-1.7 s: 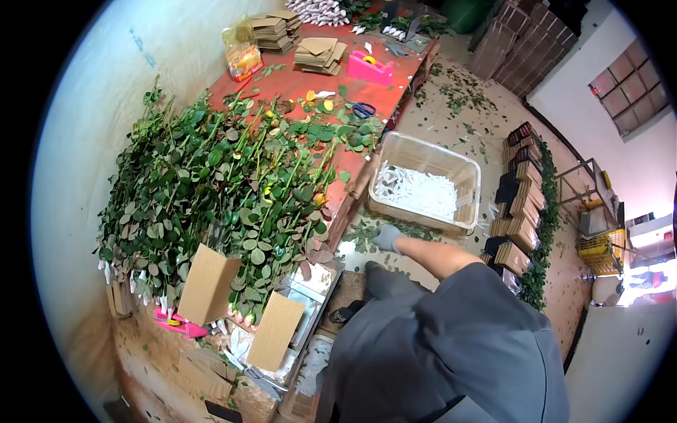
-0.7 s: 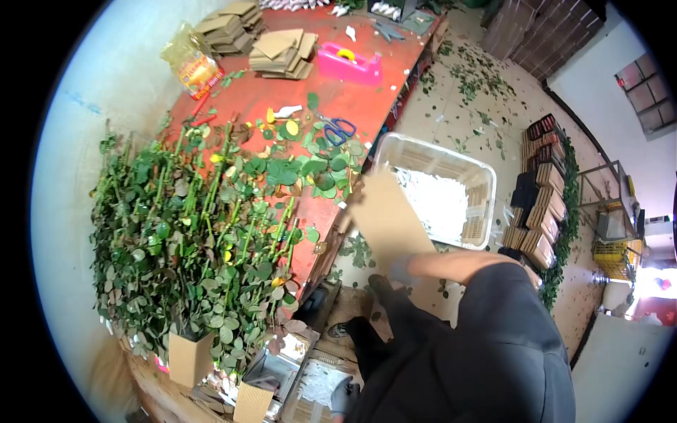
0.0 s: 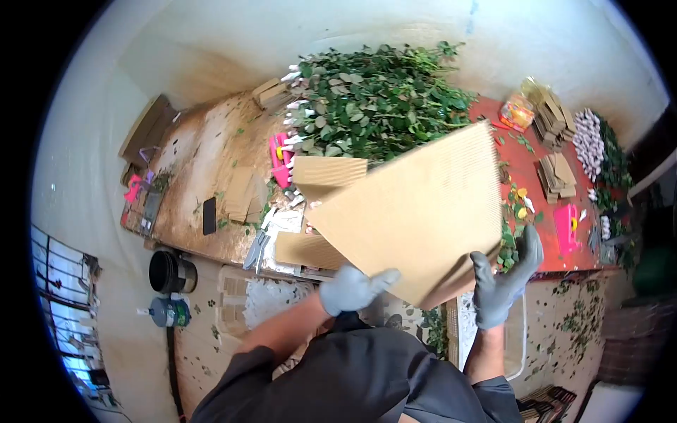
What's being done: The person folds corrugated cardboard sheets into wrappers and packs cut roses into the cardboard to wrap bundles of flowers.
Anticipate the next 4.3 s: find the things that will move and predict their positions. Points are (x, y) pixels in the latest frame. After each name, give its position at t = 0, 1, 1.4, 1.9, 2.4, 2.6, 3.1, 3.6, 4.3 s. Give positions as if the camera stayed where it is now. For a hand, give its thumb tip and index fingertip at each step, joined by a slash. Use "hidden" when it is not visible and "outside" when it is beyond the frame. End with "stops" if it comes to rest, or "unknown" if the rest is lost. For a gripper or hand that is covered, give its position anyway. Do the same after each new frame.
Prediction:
large corrugated cardboard sheet: (418, 211) (337, 134) (340, 151) (334, 152) (345, 191) (348, 174) (336, 181) (334, 189) (329, 189)
left hand: (394, 275)/(398, 258) (286, 199)/(279, 202) (297, 211)/(291, 212) (299, 215)/(298, 218) (308, 225)/(302, 231) (311, 232)/(304, 233) (311, 232)/(302, 233) (300, 230)/(293, 227) (277, 223)/(274, 219)
right hand: (471, 256)/(518, 229) (361, 142)/(363, 140) (362, 154)/(364, 153) (352, 157)/(353, 158) (364, 190)/(364, 187) (358, 184)/(362, 183) (339, 195)/(351, 204) (315, 217)/(320, 210) (316, 213)/(318, 209)

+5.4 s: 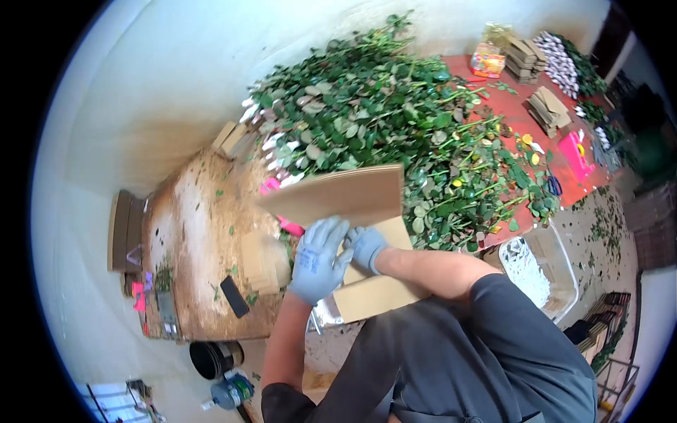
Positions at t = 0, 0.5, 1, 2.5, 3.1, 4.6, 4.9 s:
large corrugated cardboard sheet: (358, 214) (366, 212) (365, 209) (377, 227) (377, 228) (366, 235) (365, 235)
left hand: (347, 252)/(344, 225) (369, 198)/(365, 216) (363, 193)/(361, 140) (358, 213)/(360, 207) (358, 215)/(358, 211) (340, 278)/(332, 271) (261, 260)/(238, 255)

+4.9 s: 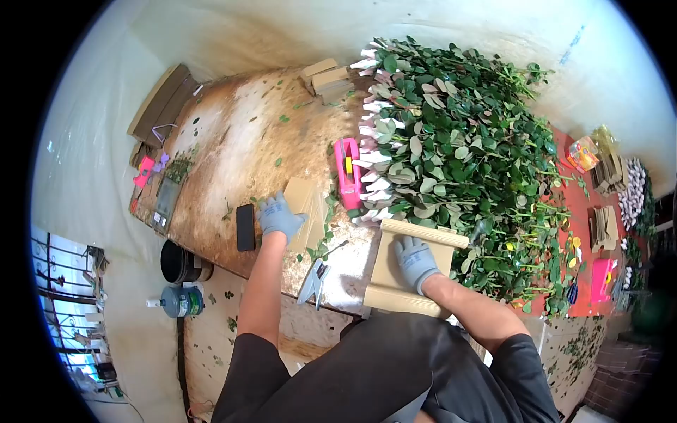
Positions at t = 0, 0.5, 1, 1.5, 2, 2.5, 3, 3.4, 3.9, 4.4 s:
small cardboard insert: (299, 206) (288, 186) (397, 262) (410, 263) (406, 262) (429, 260) stops
long-stemmed pink rose: hidden hidden hidden hidden hidden hidden (502, 204) (509, 212) (459, 282) (449, 280)
white bud sleeve: hidden hidden hidden hidden hidden hidden hidden (432, 195) (401, 266) (385, 260)
left hand: (303, 214)/(280, 195) (309, 209)/(284, 187) (386, 270)/(388, 268) (388, 268)/(387, 260) (404, 310)/(400, 279) (407, 312)/(401, 281) (402, 311)/(399, 283) stops
right hand: (402, 259)/(400, 244) (401, 258)/(400, 244) (408, 271)/(405, 253) (407, 251)/(413, 262) (407, 253)/(415, 254) (492, 235)/(495, 224) (520, 212)/(520, 203) (549, 229)/(551, 222) (486, 279)/(488, 273) (404, 269)/(402, 258)

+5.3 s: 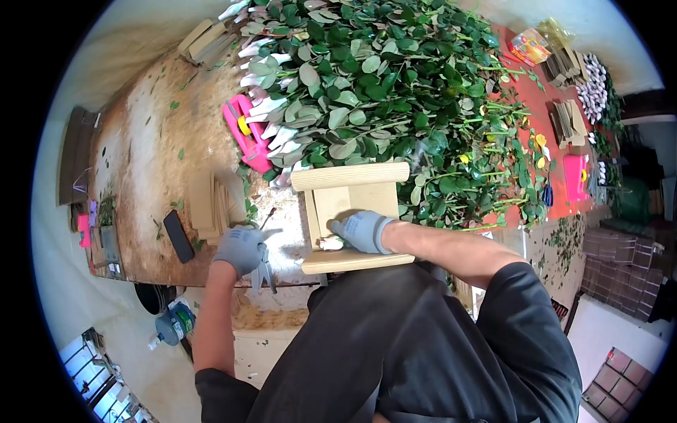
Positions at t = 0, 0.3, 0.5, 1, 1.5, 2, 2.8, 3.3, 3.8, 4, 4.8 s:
folded corrugated cardboard wrapper: (358, 261) (358, 261) (358, 261) (361, 263) (363, 252) (361, 247) (367, 249) (366, 259) (356, 261) stops
long-stemmed pink rose: (397, 237) (395, 238) (395, 238) (397, 239) (343, 245) stops
long-stemmed pink rose: hidden hidden hidden hidden hidden (410, 119) (404, 213) (396, 226) stops
white bud sleeve: hidden hidden hidden hidden hidden hidden (327, 225) (322, 230) (325, 229) (322, 228) (295, 212)
left hand: (271, 244)/(269, 239) (311, 229)/(311, 217) (313, 234)/(314, 221) (334, 261)/(332, 244) (342, 268)/(346, 250) (338, 265)/(341, 249) (335, 263)/(342, 248) (340, 268)/(341, 249) (321, 235)/(315, 228) (311, 237)/(306, 234) (286, 222)/(282, 219)
right hand: (345, 236)/(339, 230) (342, 238)/(338, 233) (342, 237)/(340, 234) (343, 240)/(338, 235) (357, 179)/(355, 170) (396, 127)/(394, 125) (426, 229)/(424, 217) (346, 231)/(338, 224) stops

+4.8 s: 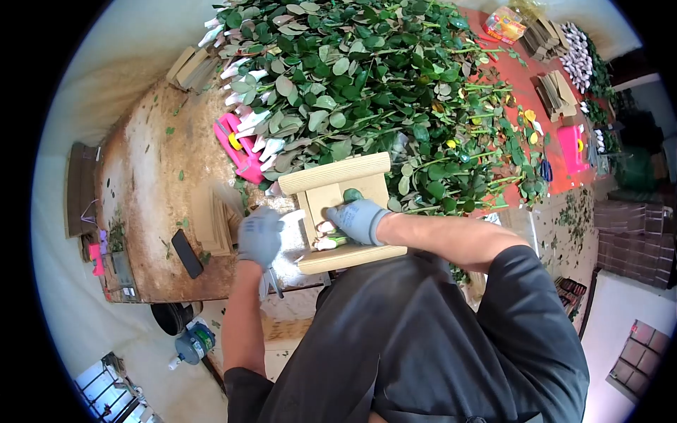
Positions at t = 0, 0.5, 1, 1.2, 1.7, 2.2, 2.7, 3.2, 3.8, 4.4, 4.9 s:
long-stemmed pink rose: hidden hidden hidden hidden hidden (382, 118) (337, 50) (396, 192) (388, 199) (388, 205) (389, 207)
white bud sleeve: (292, 217) (280, 202) stops
white bud sleeve: hidden hidden hidden hidden hidden hidden (127, 116) (321, 212) (315, 220) (317, 219) (269, 226)
left hand: (282, 226)/(278, 224) (332, 267)/(329, 246) (328, 272)/(322, 244) (337, 277)/(333, 243) (342, 272)/(335, 239) (343, 271)/(336, 239) (343, 272)/(336, 238) (343, 272)/(334, 238) (342, 271)/(334, 236) (306, 226)/(303, 223) (264, 234)/(257, 228)
right hand: (339, 226)/(332, 219) (335, 228)/(330, 219) (335, 230)/(327, 222) (336, 231)/(326, 223) (328, 170)/(322, 159) (366, 129)/(364, 127) (397, 66)/(380, 46) (416, 198)/(410, 191) (335, 221)/(328, 208) stops

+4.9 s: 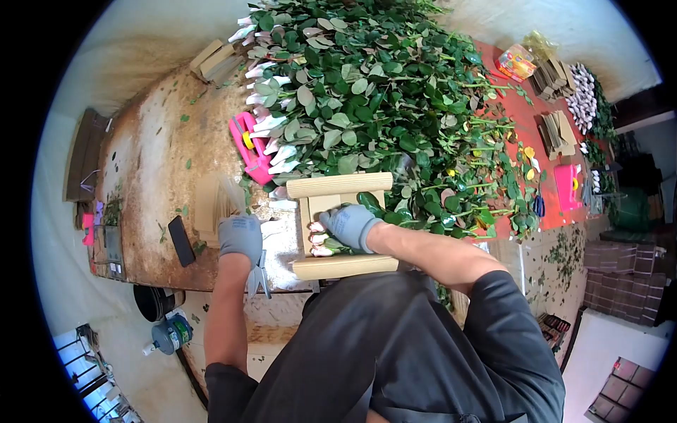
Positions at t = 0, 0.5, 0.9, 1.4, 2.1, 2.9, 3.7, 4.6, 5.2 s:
long-stemmed pink rose: hidden hidden hidden (405, 149) (391, 206) (388, 208) stops
left hand: (264, 233)/(258, 226) (332, 282)/(330, 239) (331, 279)/(326, 241) (332, 279)/(328, 242) (331, 279)/(324, 241) (333, 279)/(324, 239) (304, 221)/(304, 214) (297, 223)/(304, 215) (270, 223)/(272, 220)
right hand: (332, 226)/(329, 219) (325, 230)/(319, 221) (359, 142)/(358, 136) (390, 155)/(388, 150) (434, 200)/(430, 194) (337, 213)/(333, 201) (333, 216)/(332, 208) (333, 215)/(328, 200) (331, 211)/(325, 197)

